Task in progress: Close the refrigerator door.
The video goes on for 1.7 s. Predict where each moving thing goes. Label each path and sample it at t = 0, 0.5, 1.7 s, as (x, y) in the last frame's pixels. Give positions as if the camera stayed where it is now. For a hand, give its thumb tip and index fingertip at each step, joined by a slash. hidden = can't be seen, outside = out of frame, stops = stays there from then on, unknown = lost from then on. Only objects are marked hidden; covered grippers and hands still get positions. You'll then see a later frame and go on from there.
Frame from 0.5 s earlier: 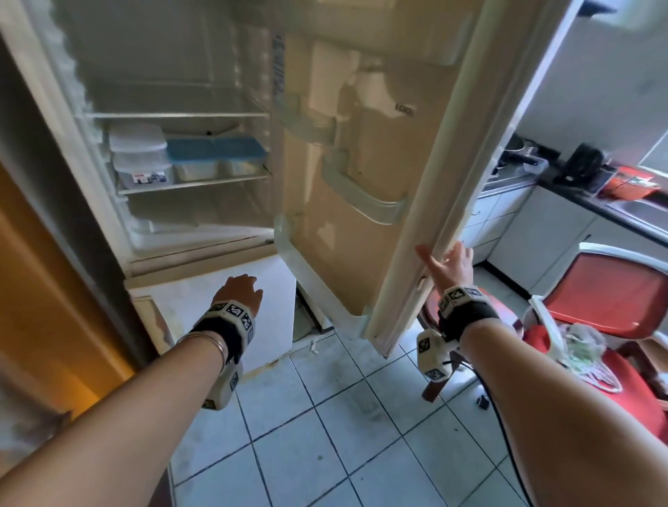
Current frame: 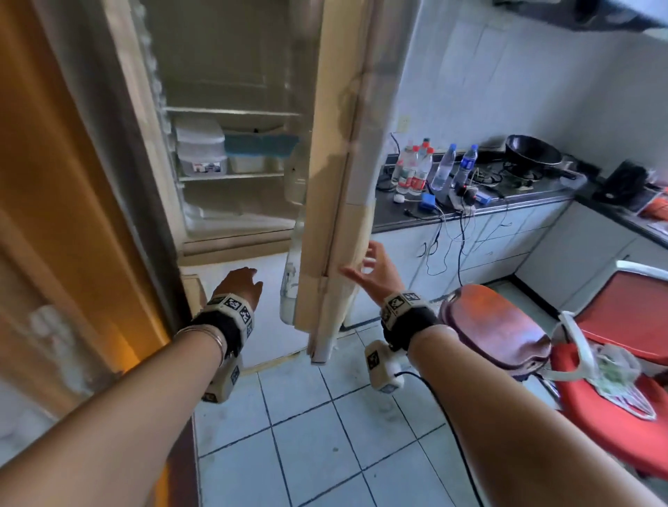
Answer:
white upper refrigerator door: (339, 157) (275, 107) (256, 81)
left hand: (260, 277)/(253, 264) (214, 212)/(195, 202) (156, 105)/(122, 61)
right hand: (338, 270)/(364, 247) (236, 238)/(248, 217) (233, 131)/(219, 97)

